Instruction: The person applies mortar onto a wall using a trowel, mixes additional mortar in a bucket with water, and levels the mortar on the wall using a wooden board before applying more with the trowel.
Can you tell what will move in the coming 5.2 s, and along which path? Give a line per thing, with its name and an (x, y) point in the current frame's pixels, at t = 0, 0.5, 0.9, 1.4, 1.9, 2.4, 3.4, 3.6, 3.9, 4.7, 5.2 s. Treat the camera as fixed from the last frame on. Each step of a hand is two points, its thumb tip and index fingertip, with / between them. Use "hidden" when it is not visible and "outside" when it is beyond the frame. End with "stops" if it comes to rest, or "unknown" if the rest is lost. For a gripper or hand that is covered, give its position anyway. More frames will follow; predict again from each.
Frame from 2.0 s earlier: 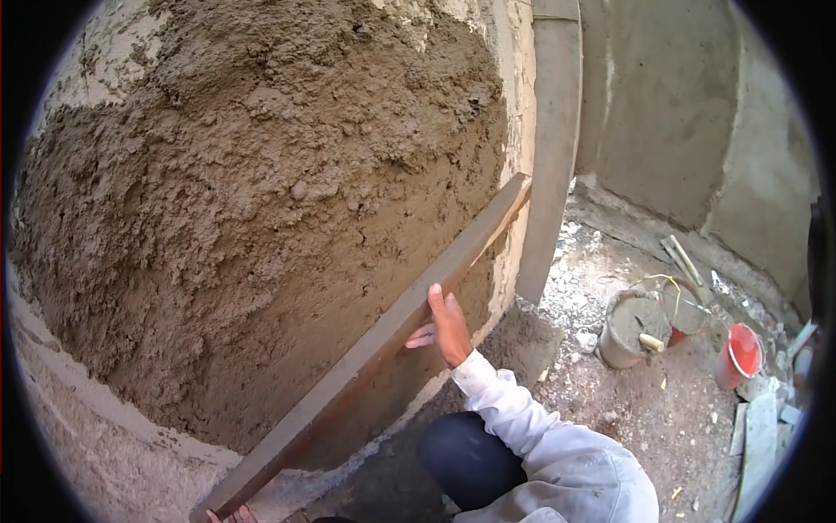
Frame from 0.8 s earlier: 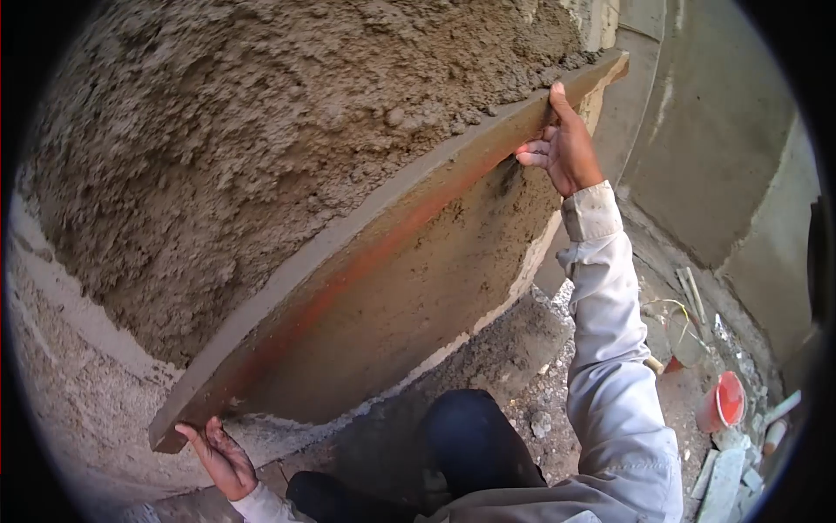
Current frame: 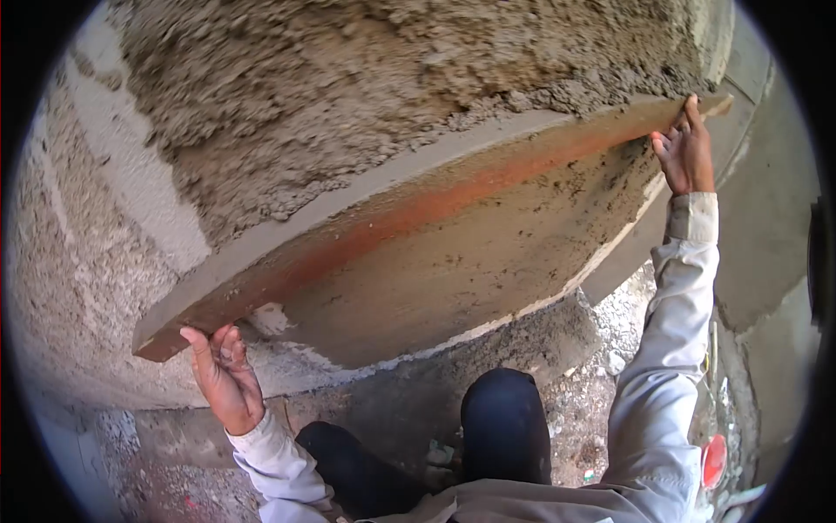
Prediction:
long wooden screed board: (425, 190) (366, 190) (312, 200) (388, 76) (360, 143) (251, 6) (351, 392) (345, 382) (378, 381) (458, 326) (586, 159)
left hand: (180, 335)/(197, 320) (139, 323)/(157, 308) (116, 323)/(137, 312) (95, 267)/(115, 260) (103, 315)/(121, 303) unknown
right hand: (690, 96)/(659, 103) (689, 87)/(663, 88) (678, 94)/(647, 96) (701, 71)/(672, 74) (680, 88)/(648, 90) (693, 43)/(668, 40) (520, 348)/(506, 366) (507, 349)/(498, 369) (505, 335)/(491, 352) (536, 303)/(529, 306) (679, 107)/(673, 130)

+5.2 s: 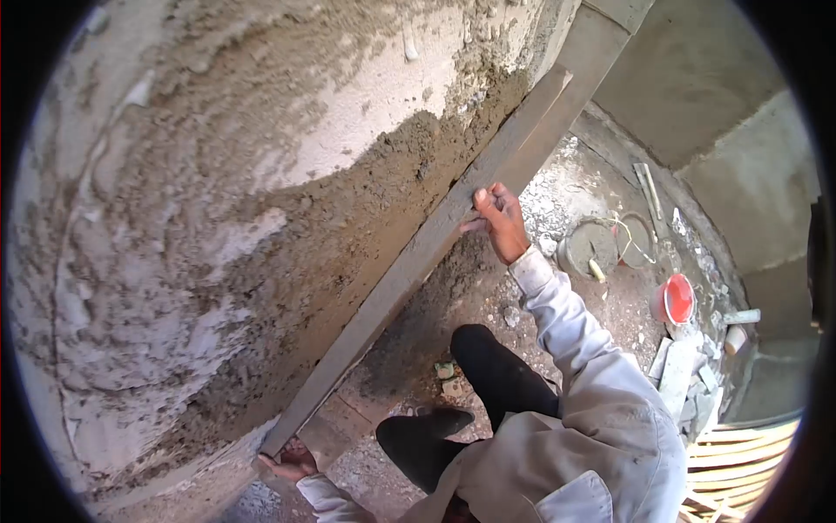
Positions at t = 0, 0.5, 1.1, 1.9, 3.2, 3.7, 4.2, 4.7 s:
long wooden screed board: (411, 265) (382, 275) (384, 313) (276, 319) outside (247, 513) outside outside
left hand: (258, 454)/(270, 437) (208, 484)/(225, 465) (235, 465)/(248, 446) outside/(173, 505) unknown
right hand: (481, 191)/(482, 200) (538, 40)/(530, 75) (491, 163)/(490, 175) (416, 137)/(414, 183) (607, 503)/(610, 500) outside outside (579, 510)/(579, 508)

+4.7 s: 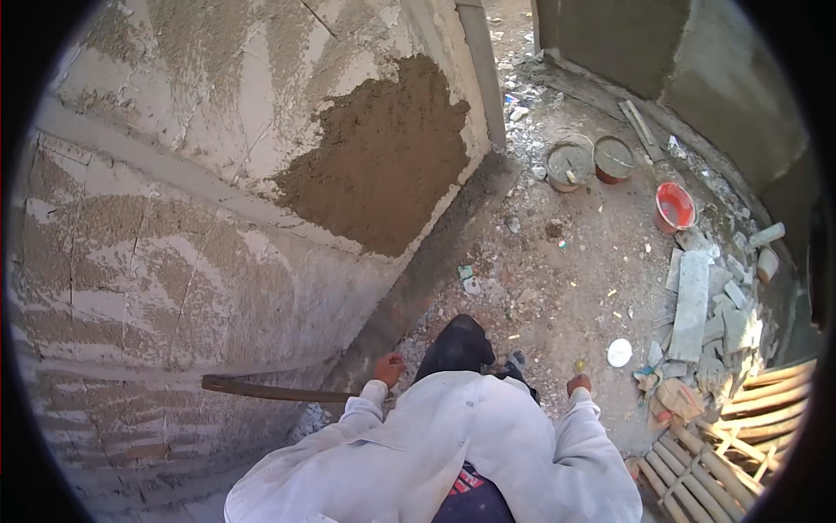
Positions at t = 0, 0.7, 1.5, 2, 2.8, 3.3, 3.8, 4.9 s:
grey mortar bucket with yellow handle: (568, 165) (568, 165) (568, 165) (562, 179) (511, 238) (519, 247) stops
trowel with wooden handle: (571, 175) (571, 175) (571, 175) (561, 197) (523, 263) (535, 268) (545, 245) (518, 284)
left hand: (405, 368)/(402, 359) (450, 244)/(446, 243) unknown
right hand: (573, 378)/(575, 378) (615, 232)/(614, 237) (568, 146)/(575, 152) (562, 174)/(571, 177) (517, 227)/(526, 231) (532, 263)/(537, 261) (540, 244)/(544, 250) (514, 270)/(513, 274)

